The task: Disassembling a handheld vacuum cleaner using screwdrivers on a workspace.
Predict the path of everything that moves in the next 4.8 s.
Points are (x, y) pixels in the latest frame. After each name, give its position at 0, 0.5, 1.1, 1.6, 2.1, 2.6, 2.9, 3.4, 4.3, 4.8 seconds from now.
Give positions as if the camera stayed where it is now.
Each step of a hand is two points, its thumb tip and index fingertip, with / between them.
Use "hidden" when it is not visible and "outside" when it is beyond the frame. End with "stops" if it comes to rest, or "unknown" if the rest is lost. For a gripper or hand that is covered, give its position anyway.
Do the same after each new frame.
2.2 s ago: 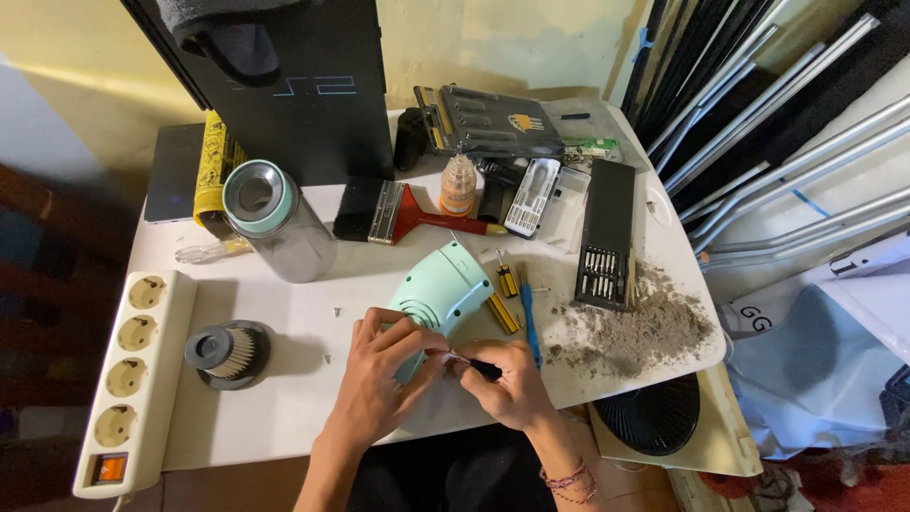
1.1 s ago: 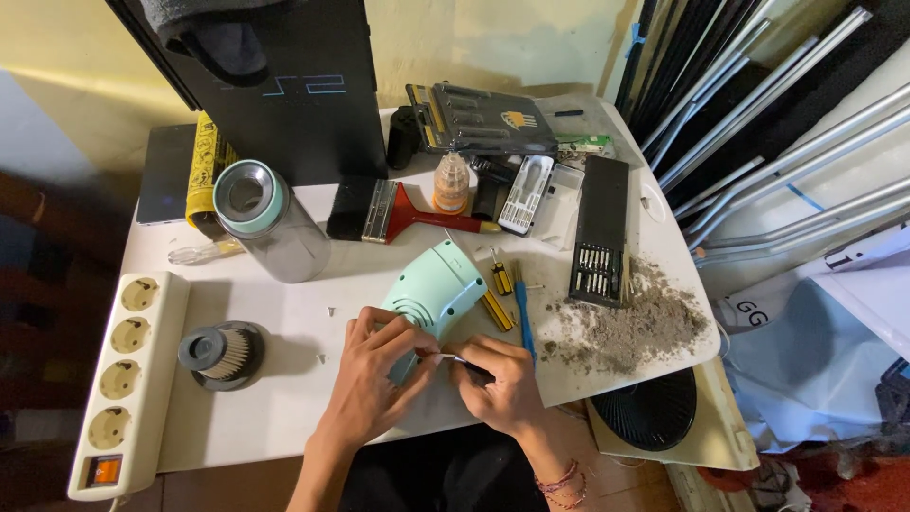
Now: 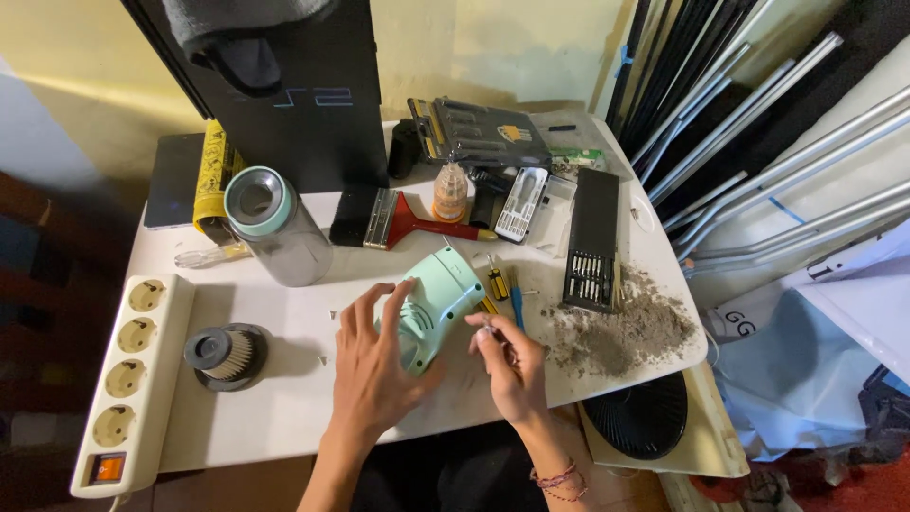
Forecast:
mint green handheld vacuum body: (431, 306) (407, 305) (403, 304) (427, 298) stops
dark blue-handled screwdriver: (498, 338) (513, 326) (485, 261) (488, 255) (509, 298) (472, 319) (462, 325) (464, 344) (475, 347) (478, 349)
left hand: (442, 361)/(406, 280) (426, 348)/(371, 271) (422, 348)/(362, 274) (441, 356)/(394, 278) (434, 350)/(404, 286) (426, 341)/(418, 310) (420, 335)/(414, 323) (416, 332)/(412, 319) (423, 336)/(423, 325) (426, 338)/(423, 325)
right hand: (482, 334)/(469, 321) (497, 318)/(485, 308) (486, 262)/(483, 249) (500, 259)/(488, 240) (481, 284)/(485, 267) (442, 312)/(443, 288) (431, 323)/(431, 295) (439, 338)/(430, 319) (450, 343)/(441, 328) (448, 348)/(437, 323)

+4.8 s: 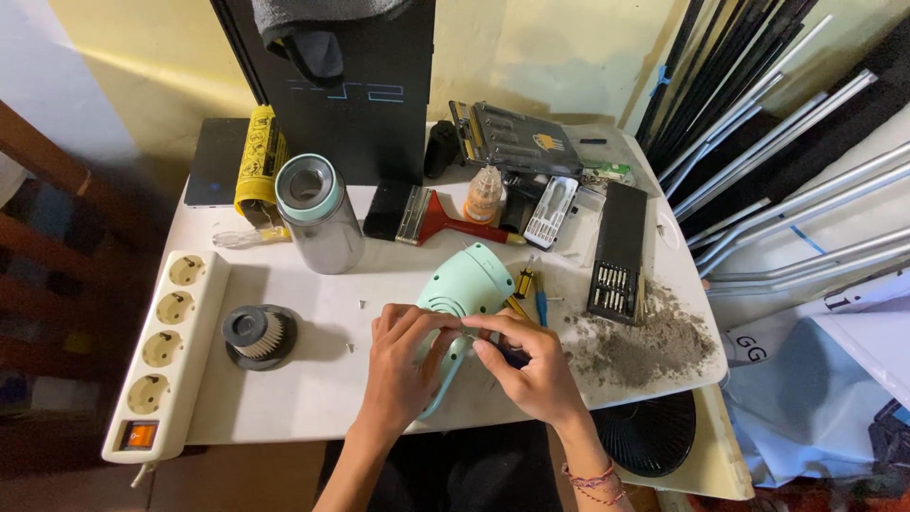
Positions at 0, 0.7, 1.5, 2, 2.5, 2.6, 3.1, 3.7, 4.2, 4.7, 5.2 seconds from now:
dark blue-handled screwdriver: (506, 350) (507, 358) (449, 388) hidden hidden hidden (418, 400) (415, 399) (412, 398) (428, 400) (428, 398)
left hand: (456, 336)/(455, 322) (405, 318)/(409, 299) (406, 331)/(401, 320) stops
right hand: (477, 347)/(467, 322) (482, 358)/(467, 345) (452, 414)/(441, 405) (446, 411)/(451, 411) (441, 414)/(437, 409) (441, 431)/(416, 410) (420, 410)/(428, 394) (409, 401)/(409, 367) (421, 397)/(413, 377) (440, 409)/(432, 376) (431, 407)/(434, 376)

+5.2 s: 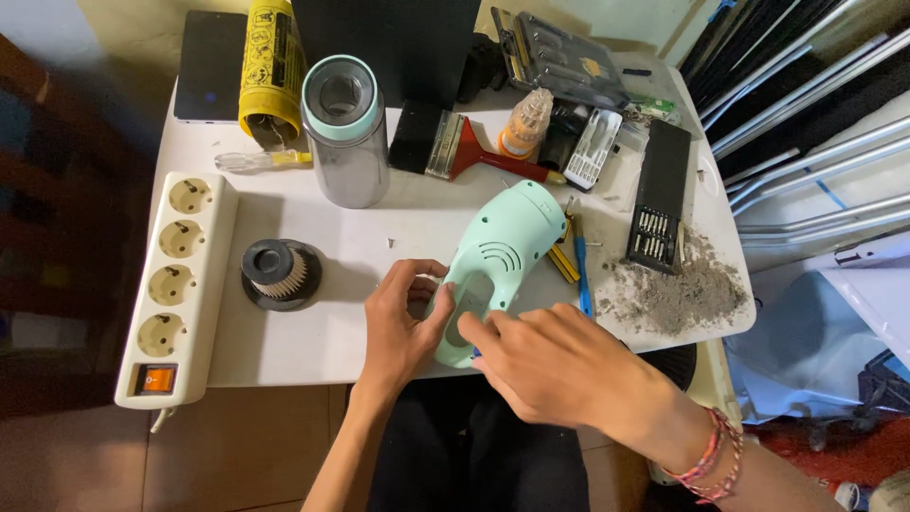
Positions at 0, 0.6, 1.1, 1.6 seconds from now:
dark blue-handled screwdriver: (478, 354) (485, 356) (493, 356) (501, 355)
left hand: (449, 285)/(440, 273) (448, 284)/(439, 273) (466, 301)/(447, 260) (469, 299)/(449, 261)
right hand: (481, 364)/(484, 331) (500, 373)/(498, 345) (474, 371)/(499, 349) (495, 378)/(527, 347)

